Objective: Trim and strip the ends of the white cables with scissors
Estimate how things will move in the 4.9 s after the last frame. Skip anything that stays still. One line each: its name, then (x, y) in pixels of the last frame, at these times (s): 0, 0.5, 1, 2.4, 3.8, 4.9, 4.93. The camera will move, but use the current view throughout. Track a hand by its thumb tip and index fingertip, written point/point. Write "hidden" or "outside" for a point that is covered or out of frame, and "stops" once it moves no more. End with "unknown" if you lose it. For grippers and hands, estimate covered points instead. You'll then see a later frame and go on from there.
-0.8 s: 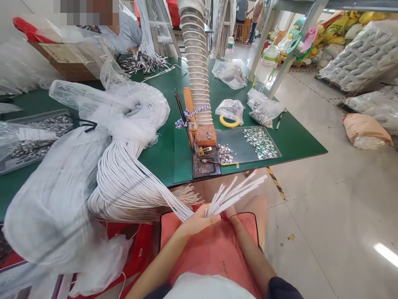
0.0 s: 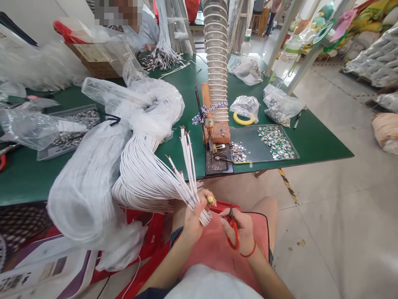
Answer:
red-handled scissors: (233, 229) (227, 227) (237, 223) (240, 232) (240, 229) stops
small bunch of white cables: (195, 199) (191, 203) (198, 203) (189, 210) (217, 209) (216, 214) (216, 214)
left hand: (200, 201)/(204, 212) (200, 207)/(204, 214) (210, 206)/(217, 209) (201, 212)/(202, 228) (230, 209)/(229, 217) (230, 216)/(226, 220) (229, 216)/(226, 220)
right hand: (220, 219)/(219, 219) (219, 216)/(216, 220) (231, 211)/(228, 216) (233, 221)/(230, 227) (236, 222)/(229, 222) (230, 224)/(227, 222) (230, 225)/(227, 222)

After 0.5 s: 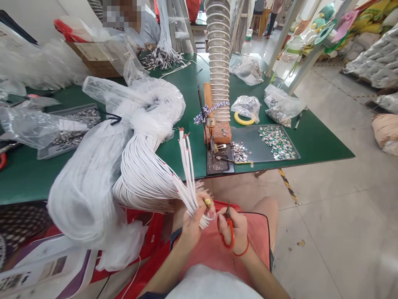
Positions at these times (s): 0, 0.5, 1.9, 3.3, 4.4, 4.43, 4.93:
red-handled scissors: (229, 227) (238, 222) (241, 231) (242, 229) stops
small bunch of white cables: (193, 202) (200, 203) (190, 209) (218, 208) (217, 213) stops
left hand: (202, 206)/(206, 213) (211, 205)/(219, 208) (203, 211)/(204, 228) (232, 208)/(230, 217) (231, 215)/(227, 219) (231, 216)/(227, 219) (228, 213)/(224, 218)
right hand: (220, 215)/(218, 219) (232, 211)/(230, 215) (234, 221)/(232, 226) (237, 221)/(231, 221) (231, 224)/(228, 222) (232, 224)/(228, 222) (229, 225)/(229, 226)

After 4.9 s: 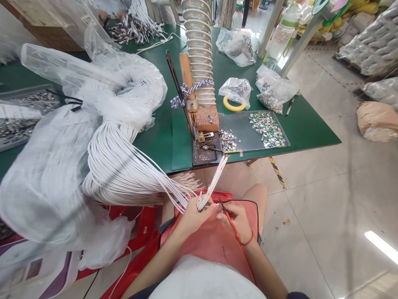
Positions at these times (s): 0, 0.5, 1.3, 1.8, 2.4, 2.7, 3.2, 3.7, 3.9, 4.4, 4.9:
red-handled scissors: (229, 218) (228, 207) (238, 206) (264, 204) (264, 208) (267, 208) (241, 210) (238, 211) (238, 214) (235, 216) (245, 212)
small bunch of white cables: (203, 203) (207, 199) (209, 202) (212, 207) (212, 207) (202, 198) (216, 204) (211, 203) (209, 203) (211, 208) (203, 203)
left hand: (216, 205)/(212, 210) (216, 199)/(213, 204) (219, 202)/(220, 208) unknown
right hand: (216, 217)/(217, 218) (219, 200)/(218, 205) (232, 194)/(230, 199) (258, 190)/(256, 196) (258, 197)/(257, 203) (262, 195)/(260, 202) (232, 199)/(232, 208) (230, 200)/(229, 209) (229, 206)/(230, 212) (223, 208)/(228, 217) (233, 205)/(232, 203)

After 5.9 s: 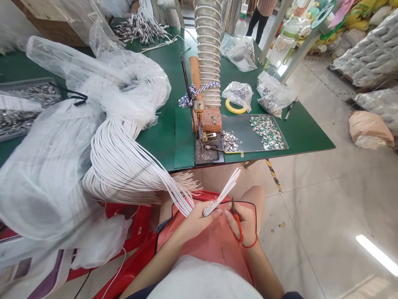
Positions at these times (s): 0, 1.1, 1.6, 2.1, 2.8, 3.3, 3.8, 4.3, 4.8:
red-handled scissors: (236, 219) (231, 224) (229, 223) (229, 223) (228, 221) (228, 221) (229, 219) (229, 220) (227, 213)
small bunch of white cables: (210, 208) (204, 207) (204, 207) (205, 206) (205, 206) (205, 205) (206, 206) (206, 206) (207, 198)
left hand: (222, 211)/(218, 218) (216, 206)/(214, 209) (217, 205)/(214, 208) (217, 206)/(216, 212) (218, 207)/(215, 211) (217, 207)/(215, 211) (217, 208)/(216, 213) (218, 207)/(216, 213) (217, 202)/(215, 206)
right hand: (226, 212)/(225, 219) (218, 218)/(221, 224) (218, 217)/(220, 225) (218, 218)/(218, 220) (217, 217)/(216, 217) (217, 217)/(216, 216) (217, 217)/(217, 216) (218, 216)/(220, 217) (217, 210)/(219, 212)

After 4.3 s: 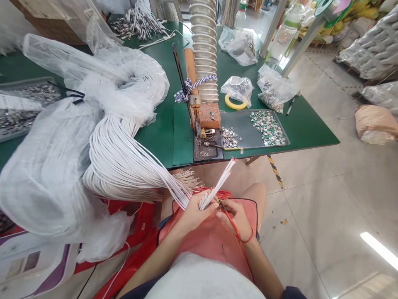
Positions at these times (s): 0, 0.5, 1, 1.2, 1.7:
red-handled scissors: (228, 217) (226, 210) (227, 200) (228, 199) (233, 196)
small bunch of white cables: (205, 203) (207, 195) (211, 189) (207, 182) (210, 184)
left hand: (217, 204)/(215, 210) (216, 198)/(215, 202) (217, 190)/(215, 195) (212, 182)/(211, 187) (214, 184)/(215, 188)
right hand: (217, 213)/(219, 214) (216, 206)/(219, 209) (221, 193)/(223, 200) (224, 189)/(224, 198) (231, 186)/(229, 193)

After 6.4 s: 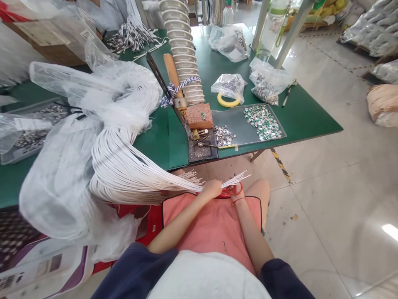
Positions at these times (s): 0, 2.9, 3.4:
red-handled scissors: (234, 189) (221, 191) (220, 192)
small bunch of white cables: (219, 186) hidden (203, 182)
right hand: (232, 176)/(230, 180) (219, 182)/(217, 190) (219, 182)/(215, 190)

